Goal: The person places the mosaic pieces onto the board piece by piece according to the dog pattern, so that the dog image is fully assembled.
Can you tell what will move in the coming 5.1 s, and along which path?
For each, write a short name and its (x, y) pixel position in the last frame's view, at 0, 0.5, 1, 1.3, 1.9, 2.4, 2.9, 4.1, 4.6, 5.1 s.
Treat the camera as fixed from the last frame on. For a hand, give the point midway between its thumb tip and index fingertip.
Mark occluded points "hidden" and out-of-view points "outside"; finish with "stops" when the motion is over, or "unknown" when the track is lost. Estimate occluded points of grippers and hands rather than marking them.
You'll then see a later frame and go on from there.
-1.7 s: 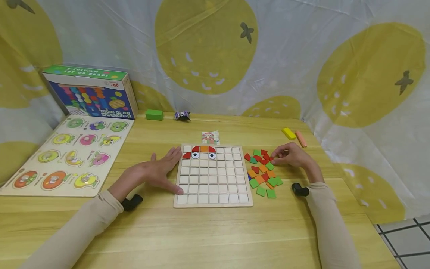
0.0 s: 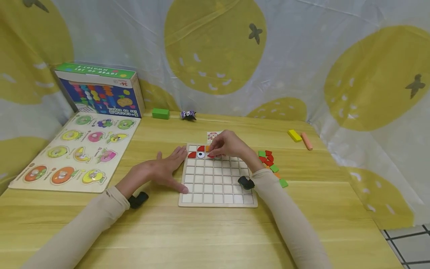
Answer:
red quarter-circle tile: (269, 153) (269, 153) (269, 153) (269, 153) (269, 153) (267, 153) (268, 149) (230, 156) (227, 156) (226, 157)
right hand: (205, 154) (203, 155) (203, 156) (219, 149) (263, 150) (262, 155) (261, 153) (223, 152) (220, 153) (220, 156)

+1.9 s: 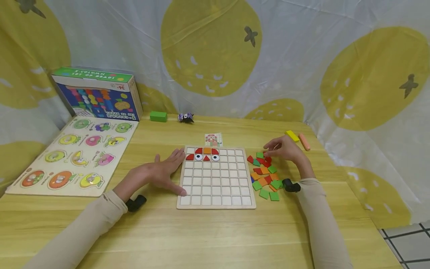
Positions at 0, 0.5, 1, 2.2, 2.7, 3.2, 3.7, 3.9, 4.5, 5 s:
red quarter-circle tile: (266, 155) (265, 154) (265, 150) (228, 157) (224, 158) stops
right hand: (261, 151) (260, 156) (259, 154) (221, 154) (218, 155) (218, 158) (232, 153) (241, 153) (256, 161) (262, 160)

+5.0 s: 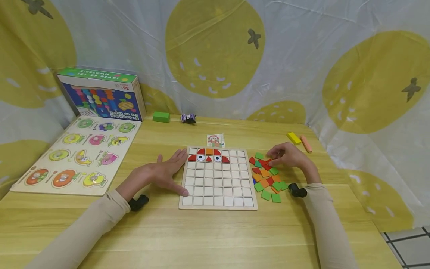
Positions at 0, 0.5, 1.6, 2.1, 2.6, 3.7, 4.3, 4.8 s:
green square tile: (259, 156) (259, 155) (232, 158) (197, 163) (192, 164) stops
right hand: (264, 161) (258, 155) (228, 155) (193, 161) (188, 161) (219, 159) (263, 158) (265, 161)

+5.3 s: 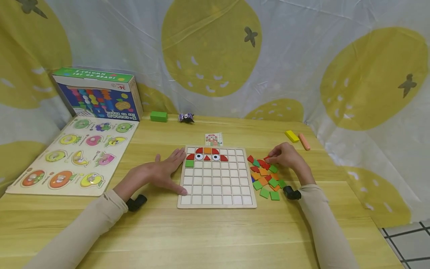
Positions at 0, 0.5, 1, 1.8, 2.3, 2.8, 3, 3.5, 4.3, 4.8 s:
red quarter-circle tile: (267, 158) (264, 153) (257, 155) (239, 154) (212, 163) (199, 164) stops
right hand: (264, 160) (258, 154) (252, 156) (235, 154) (206, 164) (195, 165) (192, 165) (196, 165) (203, 163) (242, 159)

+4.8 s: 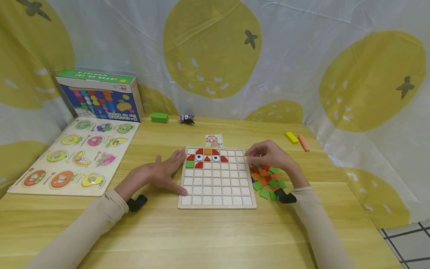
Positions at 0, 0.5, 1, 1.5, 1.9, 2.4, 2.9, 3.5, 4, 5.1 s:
red quarter-circle tile: (263, 165) (263, 165) (261, 163) (259, 159) (251, 159) (232, 161) (218, 165) stops
right hand: (242, 159) (256, 162) (257, 164) (256, 159) (248, 160) (228, 161) (214, 164) (213, 165) (203, 159) (229, 154)

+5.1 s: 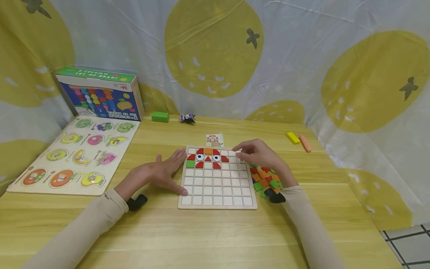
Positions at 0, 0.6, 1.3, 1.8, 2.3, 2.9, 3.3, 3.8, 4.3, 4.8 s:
green square tile: (275, 171) (275, 171) (274, 170) (275, 168) (265, 160) (239, 159) (227, 164) stops
right hand: (230, 154) (259, 162) (272, 170) (272, 169) (262, 157) (235, 157) (223, 162) (222, 163) (221, 166) (221, 167)

